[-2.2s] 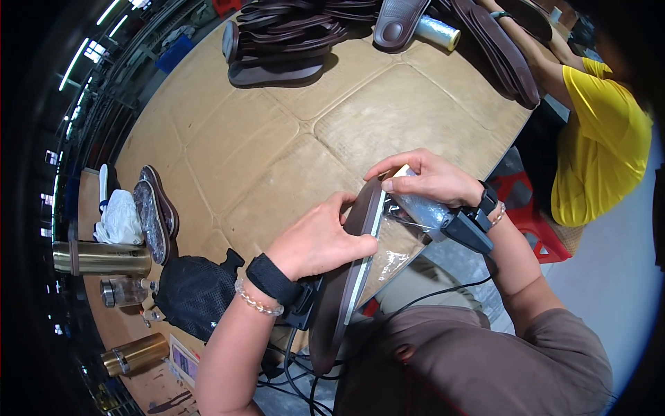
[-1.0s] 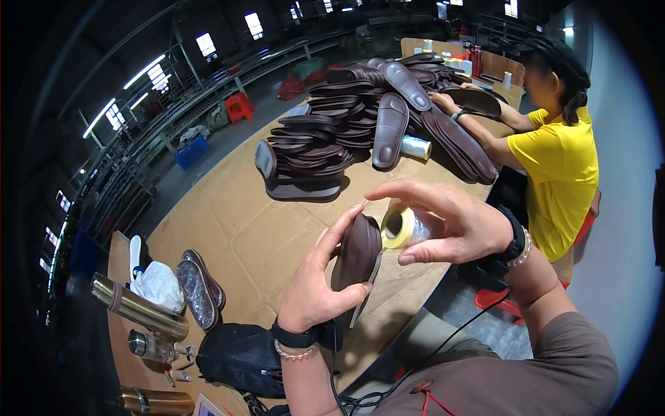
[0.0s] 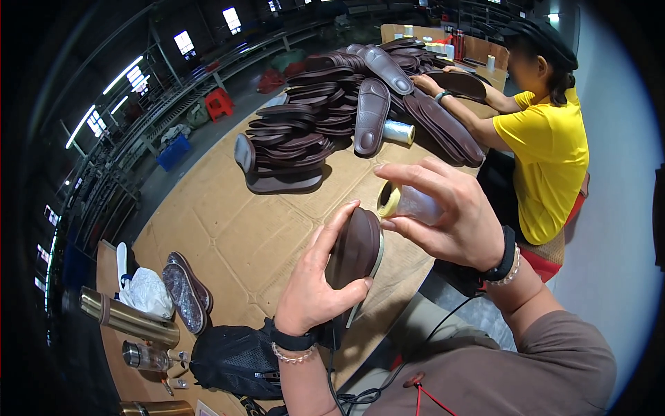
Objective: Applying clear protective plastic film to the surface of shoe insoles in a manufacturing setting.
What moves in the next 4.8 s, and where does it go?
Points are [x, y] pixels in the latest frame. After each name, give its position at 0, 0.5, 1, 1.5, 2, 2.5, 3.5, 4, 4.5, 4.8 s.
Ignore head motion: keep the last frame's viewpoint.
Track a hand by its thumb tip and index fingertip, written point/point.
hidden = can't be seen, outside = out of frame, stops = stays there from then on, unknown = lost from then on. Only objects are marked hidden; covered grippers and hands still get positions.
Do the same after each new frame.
stack of brown insoles: [354, 260] [346, 266] [351, 271] [346, 284] [345, 288] [345, 293] [326, 329] [324, 350] [332, 351] [334, 351]
roll of clear plastic film: [408, 204] [409, 241] [403, 248] [404, 259] [404, 241] [396, 251] [370, 298] [366, 331] [375, 309] [373, 310]
left hand: [364, 284]/[353, 204] [351, 295]/[356, 219] [365, 287]/[360, 230] [361, 297]/[357, 247] [363, 302]/[359, 250] [369, 310]/[351, 255] [345, 362]/[307, 285] [347, 369]/[315, 314] [358, 368]/[329, 318] [358, 370]/[331, 320]
right hand: [390, 223]/[384, 173] [394, 260]/[384, 209] [389, 263]/[383, 215] [387, 290]/[376, 243] [382, 262]/[385, 225] [375, 274]/[375, 230] [348, 325]/[334, 291] [352, 358]/[327, 320] [364, 331]/[342, 294] [364, 328]/[344, 296]

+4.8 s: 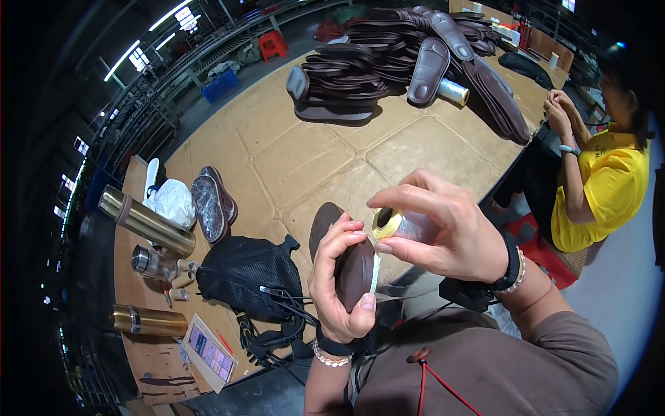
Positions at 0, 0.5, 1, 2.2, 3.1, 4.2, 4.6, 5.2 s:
stack of brown insoles: [351, 266] [350, 274] [362, 273] [377, 253] [378, 254] [389, 232] stops
roll of clear plastic film: [403, 226] [397, 240] [403, 258] [420, 249] [417, 258] [414, 254] [426, 250] [423, 245]
left hand: [370, 293]/[356, 232] [375, 294]/[357, 245] [376, 305]/[364, 259] [398, 307]/[387, 262] [385, 307]/[373, 272] [386, 295]/[389, 253] [390, 299]/[396, 259] [392, 299]/[398, 259]
right hand: [389, 245]/[378, 204] [383, 256]/[371, 221] [386, 281]/[372, 239] [407, 264]/[400, 227] [403, 276]/[383, 237] [402, 281]/[398, 231] [409, 272]/[413, 234] [408, 261]/[414, 226]

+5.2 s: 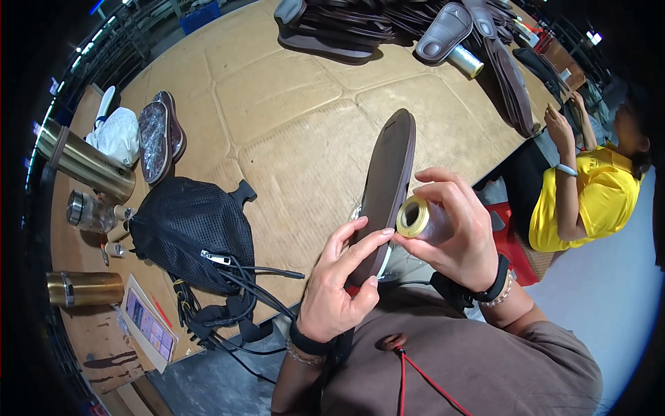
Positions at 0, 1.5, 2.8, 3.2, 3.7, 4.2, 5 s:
stack of brown insoles: [384, 194] [378, 193] [379, 185] [378, 185] [378, 183] [375, 182] [381, 179]
roll of clear plastic film: [424, 220] [422, 206] [427, 195] [423, 194] [421, 194] [410, 198] [430, 171]
left hand: [369, 280]/[386, 232] [370, 263]/[372, 229] [377, 238]/[360, 209] [368, 237]/[359, 207] [378, 237]/[359, 207] [373, 222]/[353, 214] [381, 218]/[358, 193]
right hand: [399, 236]/[419, 194] [400, 222]/[413, 174] [404, 214]/[417, 166] [404, 208]/[415, 161] [402, 207]/[413, 160] [392, 211]/[404, 168] [405, 188]/[421, 140]

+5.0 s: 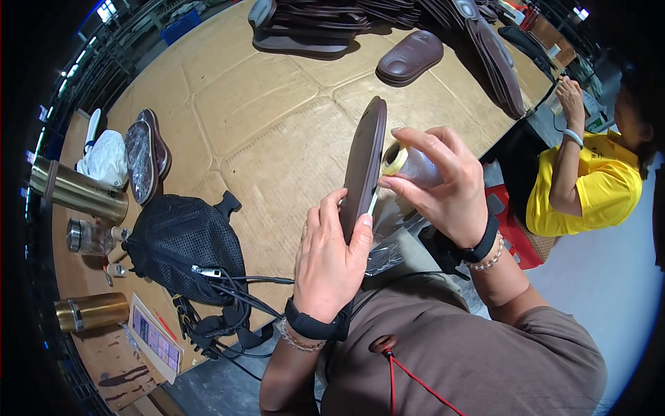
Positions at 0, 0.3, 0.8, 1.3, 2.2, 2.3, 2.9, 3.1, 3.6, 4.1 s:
roll of clear plastic film: [410, 165] [407, 165] [404, 168] [406, 169] [401, 168] [401, 168] [396, 166] [396, 165] [394, 160] [413, 136]
right hand: [385, 185]/[397, 134] [386, 184]/[394, 134] [389, 185]/[392, 136] [390, 184]/[397, 136] [388, 181]/[388, 128] [386, 179]/[387, 126] [384, 183]/[375, 133] [387, 184]/[377, 132] [377, 182]/[375, 122] [386, 164]/[400, 113]

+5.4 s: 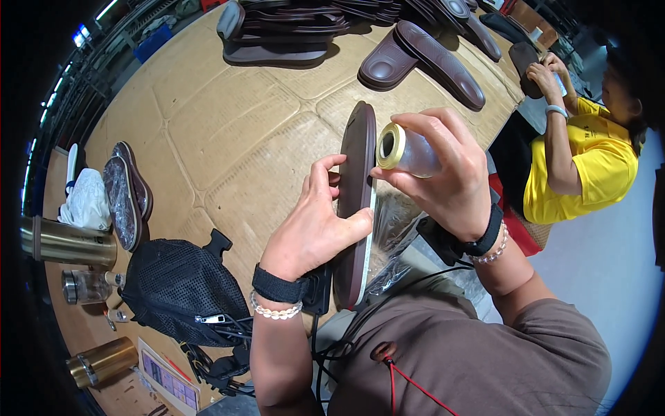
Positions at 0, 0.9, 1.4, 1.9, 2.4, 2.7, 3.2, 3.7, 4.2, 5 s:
stack of brown insoles: [355, 205] [354, 207] [351, 212] [353, 209] [360, 224] [416, 249] [362, 231] [366, 227] [367, 215] [365, 215]
roll of clear plastic film: [406, 151] [391, 152] [389, 151] [390, 148] [405, 156] [459, 167] [402, 162] [417, 161] [426, 145] [416, 140]
left hand: [369, 213]/[339, 162] [361, 196]/[337, 163] [354, 233]/[334, 175] [362, 218]/[332, 151] [380, 230]/[320, 140] [436, 258]/[394, 142] [380, 236]/[349, 154] [383, 237]/[359, 161] stops
right hand: [386, 173]/[397, 119] [374, 170]/[368, 133] [373, 171]/[368, 135] [373, 170]/[369, 134] [385, 183]/[380, 142] [434, 196]/[436, 151] [385, 190]/[380, 145] [397, 195]/[383, 131] [402, 166]/[411, 113] [392, 160]/[397, 106]

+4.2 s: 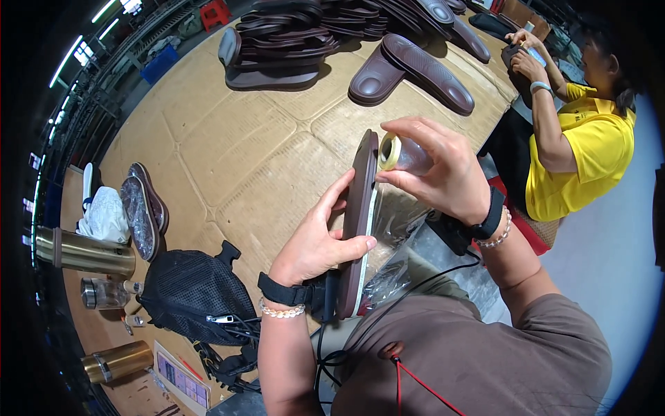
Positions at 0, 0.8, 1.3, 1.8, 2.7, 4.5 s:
roll of clear plastic film: [403, 155] [394, 151] [393, 156] [386, 157] [382, 145] [405, 144]
left hand: [374, 243]/[351, 175] [372, 241]/[349, 174] [365, 214]/[353, 178] [370, 189]/[352, 141] [364, 171]/[369, 148] [378, 161]/[379, 142]
right hand: [384, 176]/[386, 127] [375, 171]/[374, 122] [375, 180]/[377, 146] [369, 181]/[366, 139] [369, 172]/[360, 113] [532, 264]/[571, 212]

